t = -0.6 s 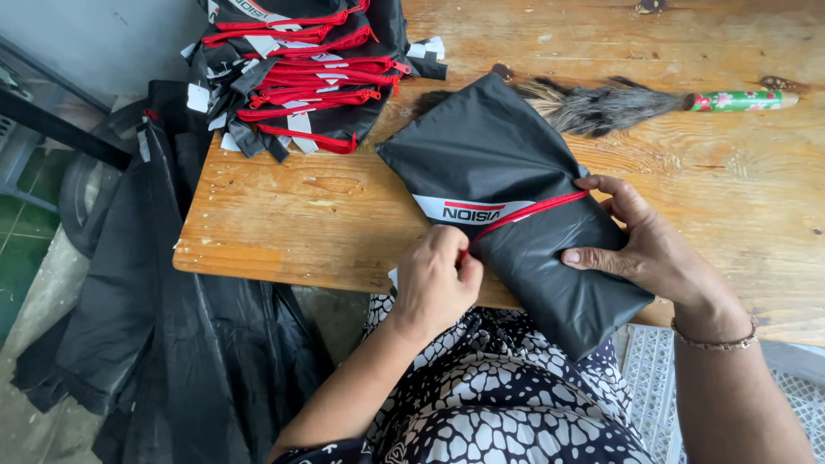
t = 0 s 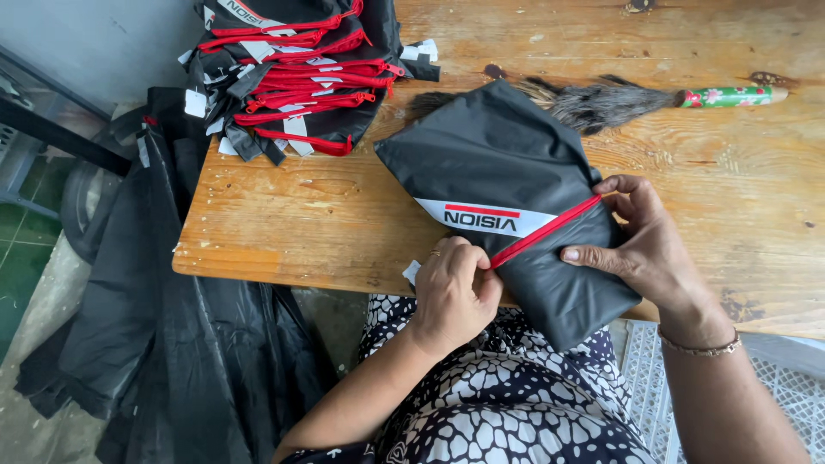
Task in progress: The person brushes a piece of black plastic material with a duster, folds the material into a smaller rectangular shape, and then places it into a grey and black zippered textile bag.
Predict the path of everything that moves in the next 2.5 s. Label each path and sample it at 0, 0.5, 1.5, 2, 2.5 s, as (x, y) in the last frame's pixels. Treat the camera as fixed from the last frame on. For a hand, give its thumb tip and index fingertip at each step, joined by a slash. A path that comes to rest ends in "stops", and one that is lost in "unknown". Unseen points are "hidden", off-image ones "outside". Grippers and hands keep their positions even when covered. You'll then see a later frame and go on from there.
grey and black VISION bag with red zipper: (490, 170) (513, 119) (508, 136) (508, 158) (544, 118)
folded black plastic sheet: (570, 284) (553, 275) (556, 297) (555, 295) (585, 247)
left hand: (482, 268)/(479, 270) (513, 236)/(480, 177) (429, 163)/(458, 147) (461, 174)/(476, 159) (509, 193)/(510, 163)
right hand: (571, 258)/(601, 192) (565, 260)/(641, 185) (574, 284)/(631, 195) (576, 278)/(638, 197) (618, 223)/(646, 175)

